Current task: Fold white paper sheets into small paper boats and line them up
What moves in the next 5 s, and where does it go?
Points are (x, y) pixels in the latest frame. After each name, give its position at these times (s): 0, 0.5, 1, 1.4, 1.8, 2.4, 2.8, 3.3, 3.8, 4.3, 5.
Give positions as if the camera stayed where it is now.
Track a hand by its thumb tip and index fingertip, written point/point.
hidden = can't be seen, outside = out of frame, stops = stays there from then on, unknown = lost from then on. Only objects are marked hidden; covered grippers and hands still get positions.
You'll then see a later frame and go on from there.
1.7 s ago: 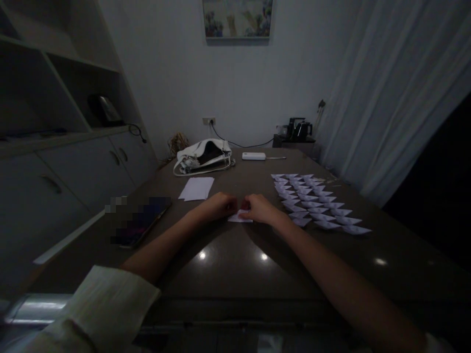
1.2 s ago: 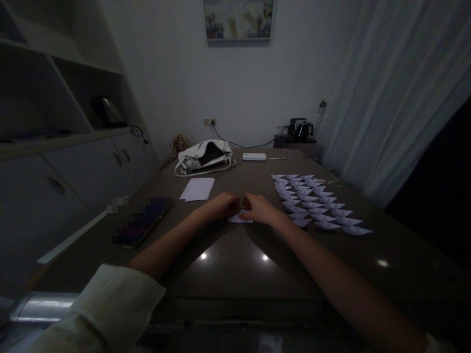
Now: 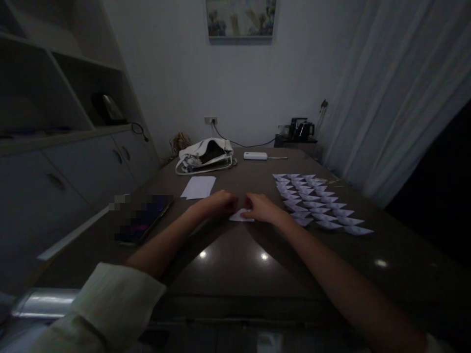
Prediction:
left hand: (234, 211)/(234, 211) (229, 216)/(231, 216) (238, 215)/(242, 215) (238, 216)/(242, 215) (238, 216)/(240, 216) (238, 215)/(244, 215) (239, 216)/(240, 216) (239, 216)/(240, 217) (238, 215)/(243, 215) stops
right hand: (243, 215)/(245, 207) (244, 215)/(245, 207) (248, 208)/(255, 209) (248, 209)/(248, 207) (248, 214)/(245, 214) (249, 212)/(250, 210) (248, 213)/(248, 212) (249, 214)/(246, 216) stops

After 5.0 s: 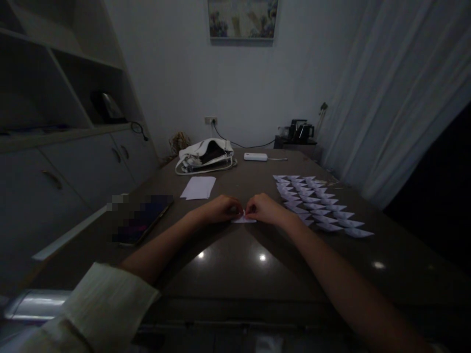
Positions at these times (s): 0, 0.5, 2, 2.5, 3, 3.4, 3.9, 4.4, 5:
right hand: (249, 216)/(245, 217) (249, 215)/(246, 216) (247, 212)/(249, 207) (254, 217)/(256, 207) (248, 208)/(246, 208) (252, 215)/(252, 211) (257, 217)/(256, 216) (255, 215)/(254, 215) (248, 210)/(248, 209)

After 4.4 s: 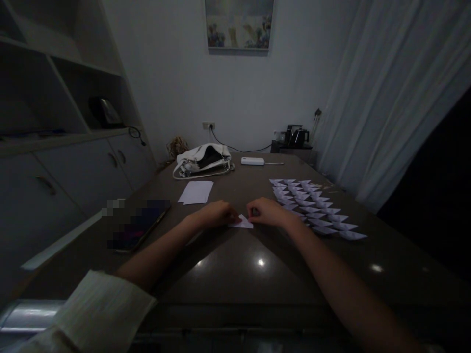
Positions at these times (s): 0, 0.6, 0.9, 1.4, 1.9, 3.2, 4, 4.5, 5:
folded white paper: (242, 223) (242, 223) (241, 224) (241, 222) (242, 222) (242, 209) (239, 200) stops
left hand: (239, 222)/(237, 224) (238, 222)/(238, 224) (236, 222)/(240, 223) (240, 228)/(241, 222) (237, 221)/(238, 223) (242, 209)/(239, 212) (239, 202)/(234, 211) (241, 209)/(245, 198) (240, 206)/(244, 199)
right hand: (252, 220)/(251, 219) (246, 214)/(246, 213) (243, 211)/(242, 211) (245, 224)/(244, 219) (245, 221)/(243, 221) (242, 210)/(247, 214) (245, 201)/(247, 204) (242, 205)/(244, 194) (240, 202)/(241, 196)

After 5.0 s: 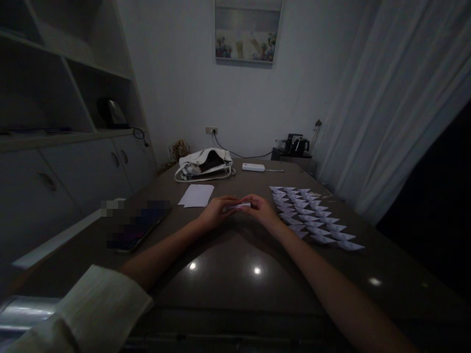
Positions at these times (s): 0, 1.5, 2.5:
left hand: (240, 211)/(244, 204) (242, 210)/(239, 220) (243, 208)/(241, 218)

